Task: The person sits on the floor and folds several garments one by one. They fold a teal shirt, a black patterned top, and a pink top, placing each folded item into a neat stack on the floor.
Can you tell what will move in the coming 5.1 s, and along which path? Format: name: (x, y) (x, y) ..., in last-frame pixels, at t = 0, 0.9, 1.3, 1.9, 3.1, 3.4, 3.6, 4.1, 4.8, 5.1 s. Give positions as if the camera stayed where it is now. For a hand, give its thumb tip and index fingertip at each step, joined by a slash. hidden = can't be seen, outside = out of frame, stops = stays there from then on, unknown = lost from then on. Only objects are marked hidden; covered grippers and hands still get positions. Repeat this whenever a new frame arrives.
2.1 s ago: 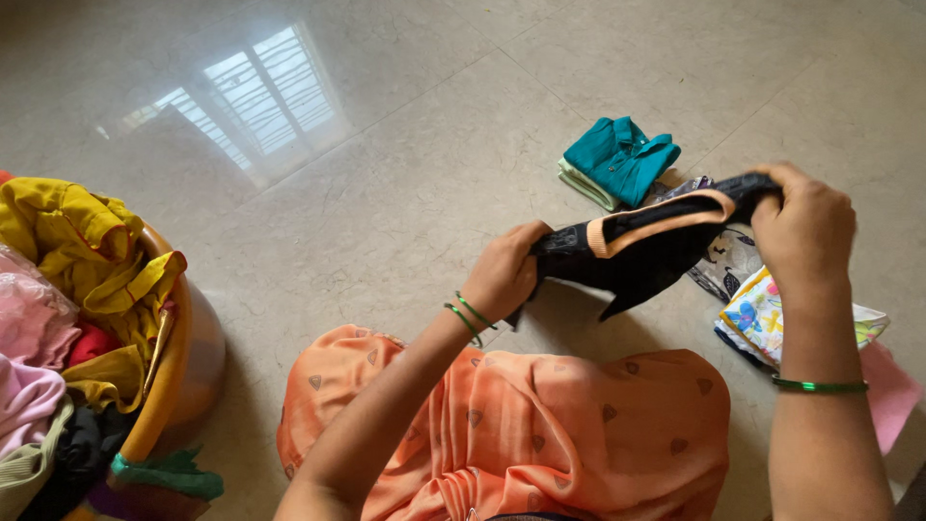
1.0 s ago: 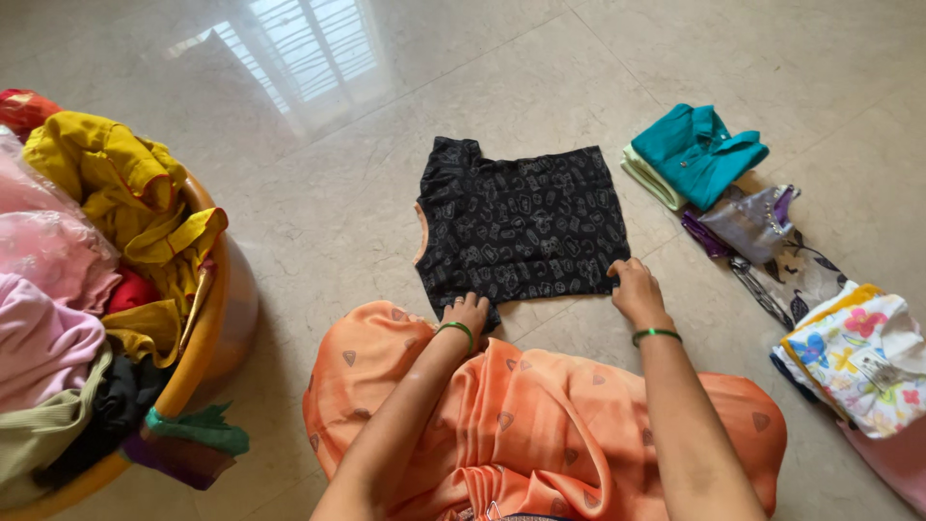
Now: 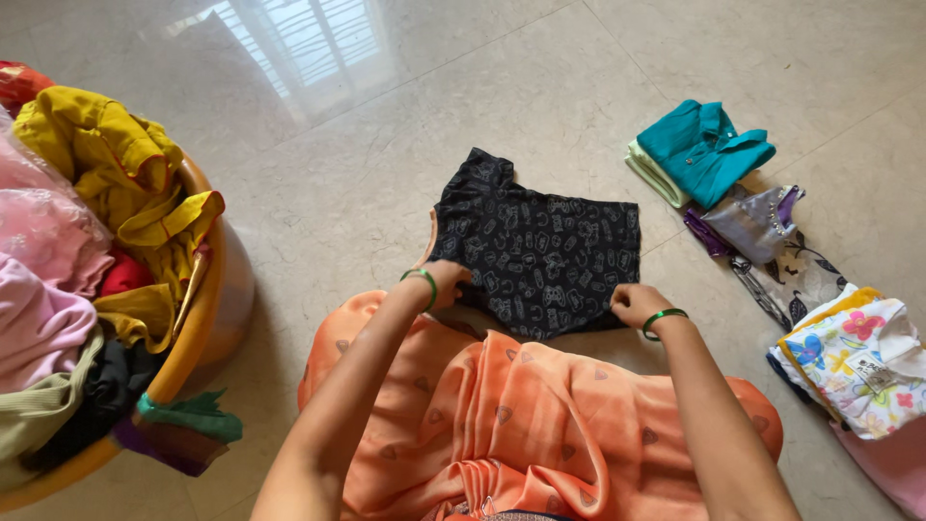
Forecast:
black patterned top with peach collar: (537, 256) (528, 241) (531, 249) (523, 244) (536, 241) (534, 247) (524, 246) (527, 269) (528, 268) (536, 271)
left hand: (455, 295)/(466, 285) (434, 266)/(423, 252) (423, 282)/(421, 256) (476, 296)/(483, 258) (476, 170)/(488, 143) (472, 179)/(480, 167) (467, 188)/(465, 185) (443, 255)/(452, 253) (473, 321)/(489, 257) (478, 317)/(499, 262)
right hand: (614, 306)/(614, 304) (620, 296)/(627, 291) (625, 309)/(638, 298) (570, 317)/(584, 269) (599, 221)/(597, 188) (597, 224)/(602, 203) (608, 228)/(606, 218) (619, 274)/(615, 267) (619, 275)/(656, 272) (629, 279)/(649, 274)

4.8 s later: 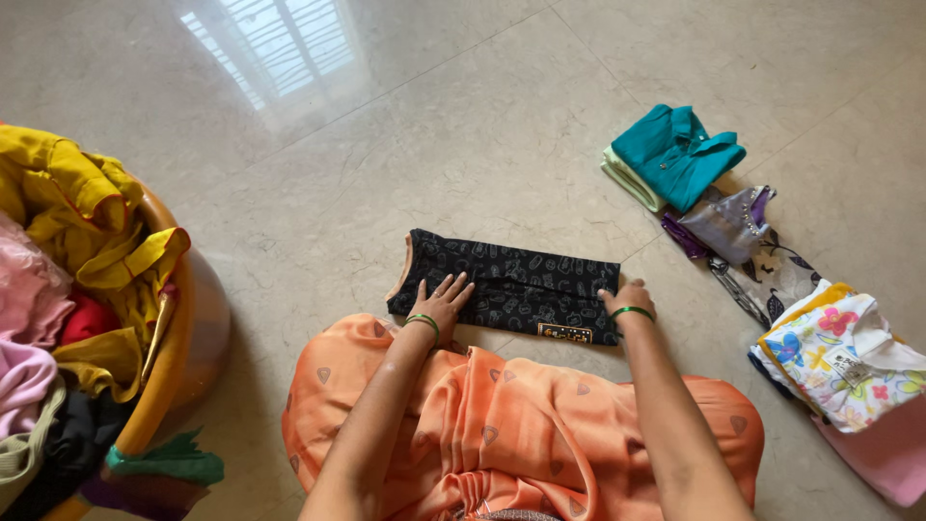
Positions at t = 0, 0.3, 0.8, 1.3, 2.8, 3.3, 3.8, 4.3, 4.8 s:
black patterned top with peach collar: (512, 289) (520, 292) (535, 285) (522, 283) (519, 281) (516, 279) (527, 282) (526, 263) (515, 275)
left hand: (459, 346)/(473, 282) (464, 342)/(483, 287) (481, 317)/(488, 277) (482, 321)/(490, 283) (484, 325)/(492, 284) (483, 322)/(491, 283) (484, 320)/(497, 282) (522, 264)/(527, 264) (484, 265)/(482, 259)
right hand: (603, 292)/(638, 287) (612, 296)/(632, 289) (624, 283)/(634, 286) (609, 286)/(626, 276) (609, 265)/(625, 243) (624, 270)/(645, 265) (602, 285)/(620, 287) (540, 270)/(547, 258) (563, 280)/(561, 278)

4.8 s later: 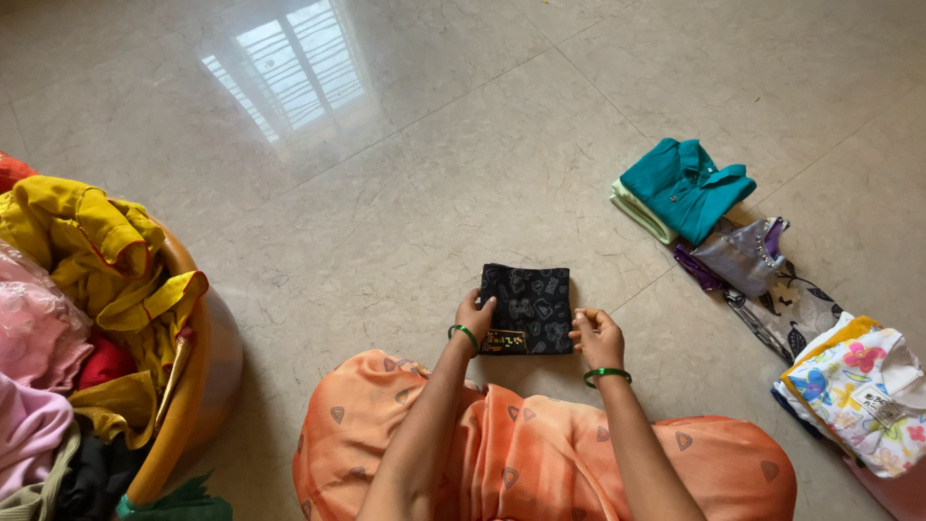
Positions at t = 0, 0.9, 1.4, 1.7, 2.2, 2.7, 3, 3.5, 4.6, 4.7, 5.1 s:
black patterned top with peach collar: (527, 308) (531, 306) (531, 308) (535, 305) (532, 303) (532, 304) (541, 325) (550, 360) (541, 329) stops
left hand: (494, 298)/(491, 291) (505, 308)/(496, 298) (490, 323)/(476, 299) (530, 310)/(533, 275) (502, 295)/(508, 271) (478, 323)/(498, 293) (488, 336)/(506, 318) (515, 329)/(498, 304) (507, 294)/(502, 287) (507, 291)/(504, 284) (514, 286)/(512, 279)
right hand: (576, 314)/(574, 312) (566, 323)/(563, 320) (562, 323)/(561, 321) (556, 325)/(556, 321) (516, 360)/(515, 326) (498, 359)/(497, 350) (535, 365)/(526, 355) (603, 330)/(605, 322) (577, 305)/(588, 291) (578, 298)/(585, 286) (571, 311)/(570, 305)

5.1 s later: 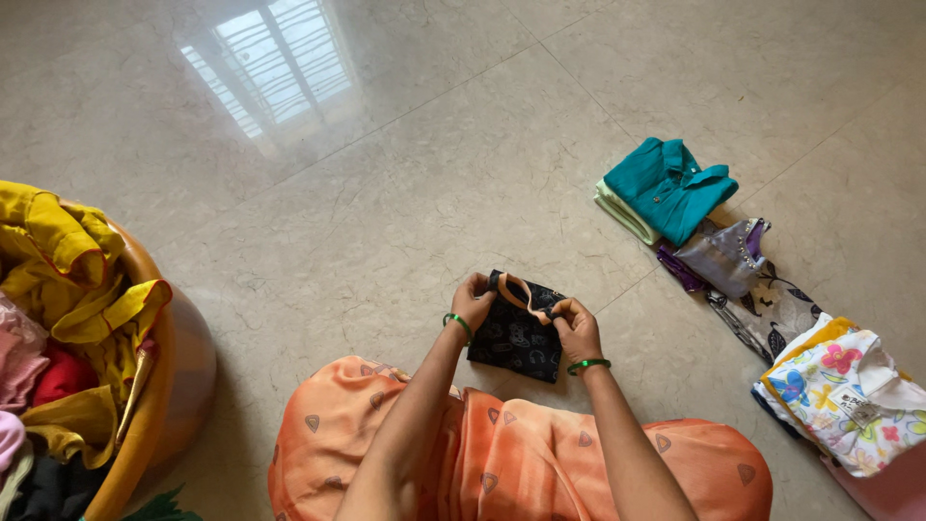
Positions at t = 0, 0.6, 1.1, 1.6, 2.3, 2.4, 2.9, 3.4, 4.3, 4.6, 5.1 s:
black patterned top with peach collar: (519, 329) (525, 324) (527, 315) (531, 337) (545, 340) (546, 340) (564, 369) (572, 364) (625, 358) (724, 275) (707, 169)
left hand: (497, 290)/(495, 283) (498, 290)/(496, 285) (498, 287)/(493, 264) (530, 383)/(540, 347) (525, 406)/(534, 384) (523, 406)/(534, 385) (528, 406)/(539, 368) (521, 370)/(529, 362) (500, 354)/(504, 320) (536, 374)/(530, 318) (533, 337)/(529, 305)
right hand: (554, 316)/(552, 310) (564, 313)/(568, 303) (561, 316)/(575, 308) (531, 382)/(539, 367) (501, 344)/(504, 313) (500, 342)/(506, 310) (569, 342)/(569, 336) (531, 372)/(538, 387) (601, 340)/(598, 334) (705, 281)/(706, 273) (698, 191)/(702, 186)

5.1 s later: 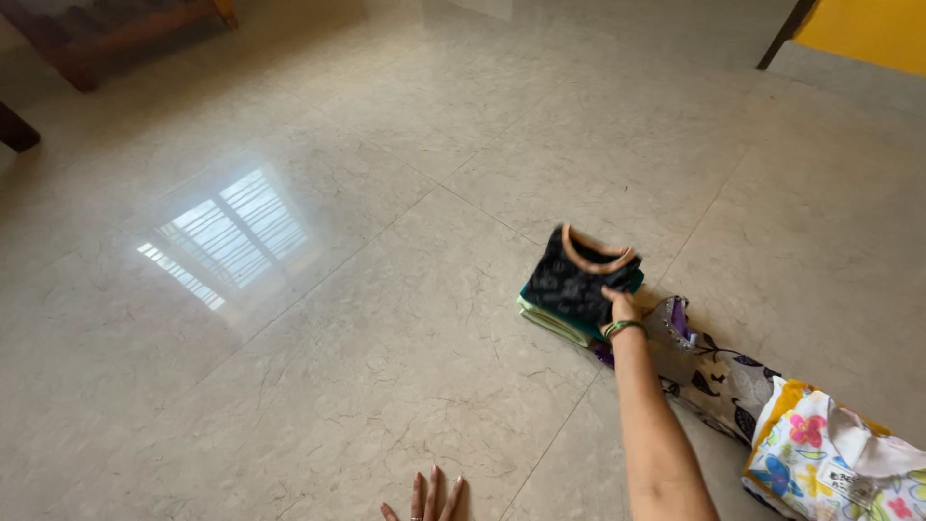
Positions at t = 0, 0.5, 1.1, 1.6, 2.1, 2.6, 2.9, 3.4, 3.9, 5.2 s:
left hand: (474, 505)/(460, 464) outside/(455, 480) outside/(407, 514) outside outside outside unknown
right hand: (602, 285)/(606, 276) (606, 311)/(611, 307) outside outside outside outside outside outside outside outside

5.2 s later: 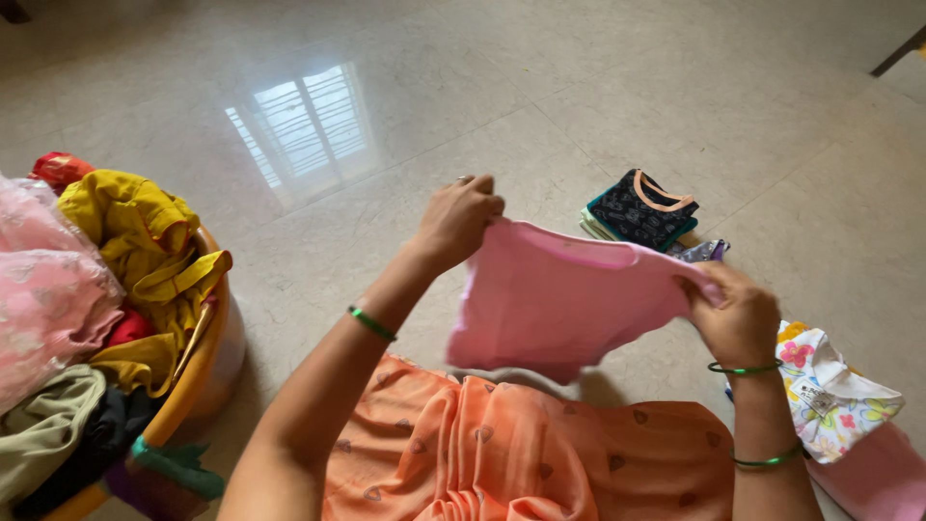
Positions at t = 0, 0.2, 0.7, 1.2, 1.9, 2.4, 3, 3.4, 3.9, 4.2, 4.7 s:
plain light pink top: (564, 301) (653, 270) (507, 283) (494, 273) (492, 268) (493, 269) (493, 280) (488, 289) stops
left hand: (500, 206)/(500, 215) (543, 180)/(548, 176) (395, 246)/(395, 216) (418, 344)/(429, 321) (412, 328)/(418, 311) (411, 331)/(422, 305) (416, 326)/(419, 319) (397, 305)/(398, 296) (402, 297)/(407, 288) (401, 296)/(402, 289) (399, 298)/(394, 285)
right hand: (678, 280)/(686, 263) (745, 273)/(750, 269) (451, 371)/(445, 341) (555, 368)/(551, 340) (561, 339)/(569, 342) (562, 345)/(581, 329) (548, 363)/(544, 336) (562, 333)/(566, 334) (561, 336)/(569, 330) (563, 339)/(576, 337) (565, 344)/(575, 337)

